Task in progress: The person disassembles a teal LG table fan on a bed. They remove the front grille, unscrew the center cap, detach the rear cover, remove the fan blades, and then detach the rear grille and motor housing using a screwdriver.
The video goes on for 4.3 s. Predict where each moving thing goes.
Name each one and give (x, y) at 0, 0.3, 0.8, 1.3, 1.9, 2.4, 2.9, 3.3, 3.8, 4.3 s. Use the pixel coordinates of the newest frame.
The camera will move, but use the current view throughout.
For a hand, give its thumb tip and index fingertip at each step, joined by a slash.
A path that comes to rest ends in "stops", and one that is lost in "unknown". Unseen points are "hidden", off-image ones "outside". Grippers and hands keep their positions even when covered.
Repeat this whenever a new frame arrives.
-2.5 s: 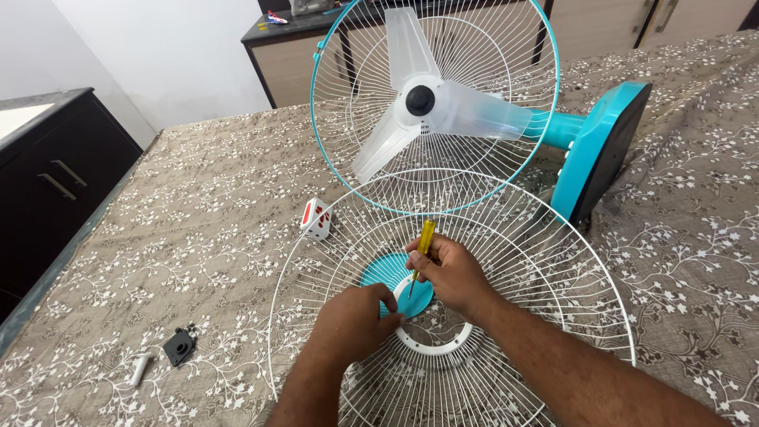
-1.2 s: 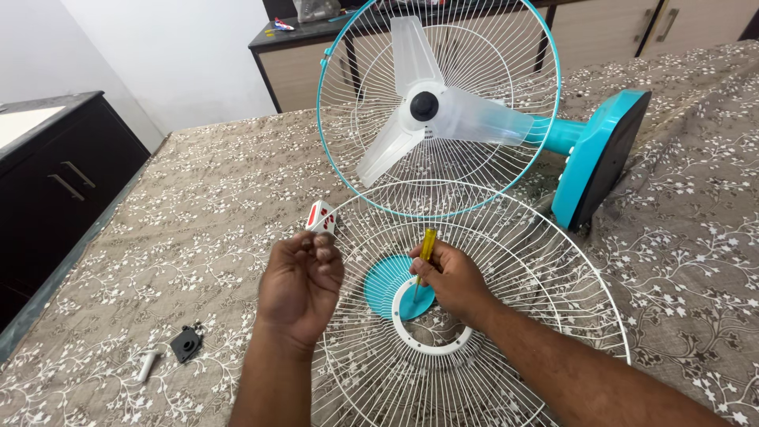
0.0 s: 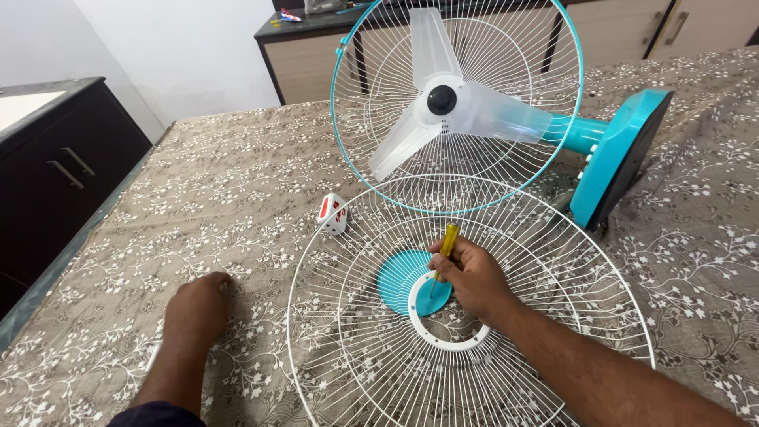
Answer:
white wire front grille: (449, 311) (449, 311) (458, 319) (454, 323) (229, 275) (178, 228) (238, 196) stops
round teal center cap: (414, 282) (414, 282) (414, 282) (414, 282) (414, 282) (414, 282) (414, 282) (414, 284) (327, 235) (196, 196)
yellow screwdriver: (446, 251) (445, 251) (488, 198) (637, 216) (521, 278) (453, 314) (459, 313) (454, 312) (454, 316) (448, 314)
left hand: (223, 285)/(228, 278) (236, 289)/(228, 280) (300, 333)/(309, 328) (309, 372)/(313, 344) (103, 414)/(123, 380) (121, 296)/(122, 307) (214, 254)/(226, 266) (382, 310)/(384, 295) (298, 260)/(305, 265) (354, 285)/(348, 262)
right hand: (435, 258)/(430, 253) (434, 258)/(429, 254) (485, 196)/(474, 201) (624, 224)/(628, 239) (511, 288)/(512, 280) (442, 327)/(438, 294) (453, 318)/(459, 299) (450, 318)/(452, 304) (447, 319)/(455, 314) (449, 320)/(453, 308)

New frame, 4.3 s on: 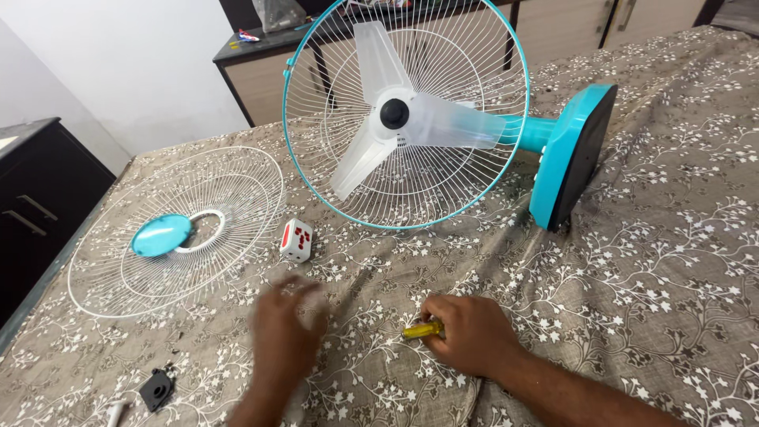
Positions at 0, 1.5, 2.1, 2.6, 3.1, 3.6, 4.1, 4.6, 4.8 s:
yellow screwdriver: (427, 330) (278, 297) (280, 295) (278, 298) (274, 300) (280, 293) stops
black vented base cover: (584, 158) (584, 158) (587, 163) (621, 174) (640, 201) (654, 231) (655, 259) (597, 357) (513, 363)
left hand: (327, 311)/(318, 289) (266, 318)/(250, 309) (265, 321)/(246, 312) (267, 322)/(246, 312) (267, 322)/(248, 313) (265, 319)/(246, 308) (311, 321)/(299, 303) (399, 337)/(396, 317) (366, 324)/(386, 334)
right hand: (428, 336)/(431, 322) (591, 268)/(618, 249) (572, 231)/(577, 223) (575, 241)/(576, 231) (569, 242)/(576, 232) (630, 273)/(615, 268) (662, 301)/(660, 318) (668, 386)/(643, 382) (596, 381)/(565, 374)

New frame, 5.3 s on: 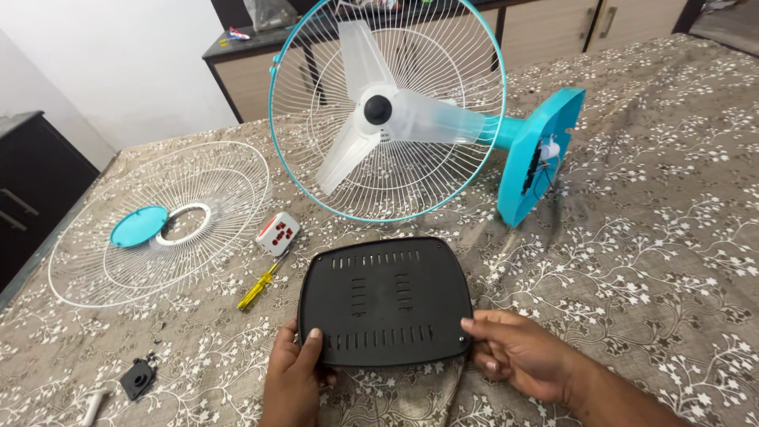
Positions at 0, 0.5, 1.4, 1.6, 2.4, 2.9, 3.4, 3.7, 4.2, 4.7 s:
black vented base cover: (384, 301) (382, 301) (385, 299) (387, 300) (385, 304) (357, 288) (361, 293) (366, 297) stops
small silver screw: (461, 339) (461, 340) (461, 341) (463, 344) (460, 351) (477, 332) hidden hidden hidden hidden
left hand: (314, 330)/(317, 321) (314, 329)/(312, 318) (312, 330)/(312, 319) (312, 331)/(313, 318) (311, 332)/(312, 318) (305, 329)/(301, 318) (325, 335)/(286, 320) (395, 376)/(384, 347) (429, 389)/(428, 368) (410, 385)/(411, 363)
right hand: (467, 320)/(455, 332) (461, 338)/(452, 340) (476, 338)/(463, 343) (476, 344)/(460, 343) (462, 352)/(447, 355) (480, 328)/(482, 346) (472, 286)/(428, 326) (464, 280)/(405, 327) (451, 287)/(399, 330) (441, 295)/(398, 337)

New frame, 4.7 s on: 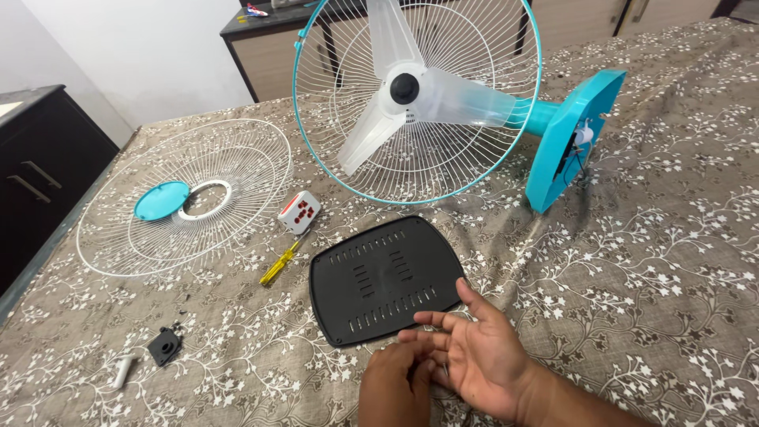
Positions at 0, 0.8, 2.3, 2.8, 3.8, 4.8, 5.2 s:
black vented base cover: (385, 280) (385, 280) (385, 280) (385, 280) (170, 293) (77, 300) (77, 300)
left hand: (428, 366)/(429, 345) (440, 372)/(447, 362) (184, 328)/(173, 325) (246, 318)/(234, 305) (130, 371)/(137, 358) unknown
right hand: (464, 278)/(419, 318) (465, 279)/(419, 318) (443, 328)/(441, 268) (447, 312)/(456, 256) (448, 325)/(447, 264) (443, 323)/(445, 274) (437, 323)/(438, 276)

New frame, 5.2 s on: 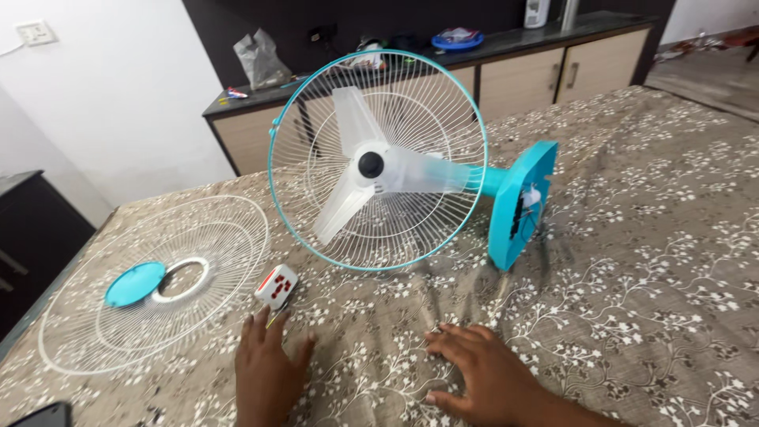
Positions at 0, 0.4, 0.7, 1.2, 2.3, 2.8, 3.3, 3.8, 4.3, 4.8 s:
teal table fan: (427, 172) (427, 172) (431, 172) (431, 178) (460, 202) (425, 202) (427, 191) (430, 173) (465, 188) (454, 210)
translucent three-blade propeller: (372, 166) (372, 166) (372, 166) (365, 169) (383, 200) (357, 202) (364, 190) (365, 165) (390, 184) (382, 218)
black blade knob: (371, 165) (371, 165) (371, 165) (364, 169) (385, 201) (356, 205) (363, 195) (364, 169) (392, 190) (382, 222)
left hand: (308, 339)/(284, 312) (318, 343)/(290, 318) (318, 340)/(283, 318) (309, 340)/(272, 317) (296, 339)/(256, 318) (307, 350)/(264, 322) (290, 284)/(280, 292) (276, 252)/(291, 252) (280, 295)/(294, 289) (294, 313)/(306, 308)
right hand: (430, 399)/(427, 345) (433, 288)/(442, 276) (427, 235)/(428, 241) (456, 243)/(446, 234) (507, 289)/(485, 275) (464, 259)/(454, 251) (459, 248)/(452, 243) (460, 231)/(451, 210) (506, 261)/(493, 236) (488, 275)/(482, 257)

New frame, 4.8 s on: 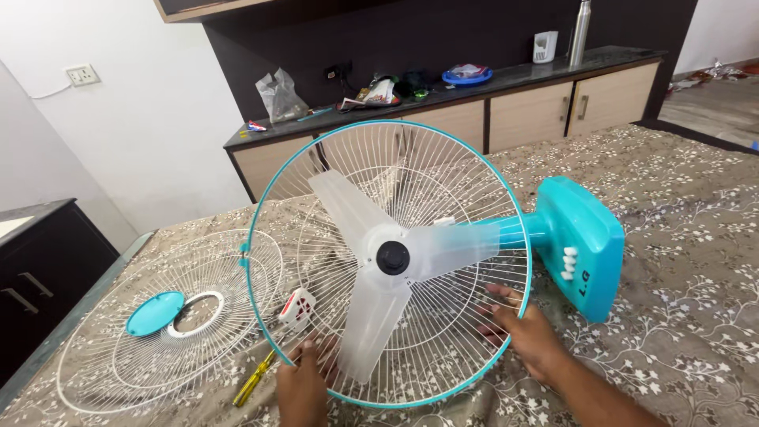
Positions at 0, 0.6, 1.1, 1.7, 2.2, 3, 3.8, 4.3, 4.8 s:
translucent three-blade propeller: (393, 257) (387, 248) (389, 250) (381, 251) (380, 253) (391, 252) (382, 256) (385, 242) (395, 246)
black blade knob: (393, 257) (386, 248) (388, 250) (378, 252) (379, 252) (392, 251) (382, 255) (386, 242) (396, 247)
left hand: (309, 342)/(320, 337) (315, 339)/(274, 337) (394, 336)/(345, 279) (382, 341)/(346, 284) (359, 333)/(334, 274) (402, 264)/(376, 255) (395, 264)/(364, 272) (394, 255)/(363, 261) (380, 266)/(384, 241)
right hand: (495, 309)/(488, 291) (489, 300)/(524, 271) (396, 277)/(406, 248) (370, 271)/(387, 250) (398, 265)/(403, 226) (430, 281)/(439, 258) (430, 253)/(434, 265) (427, 236)/(423, 225) (423, 230)/(402, 207)

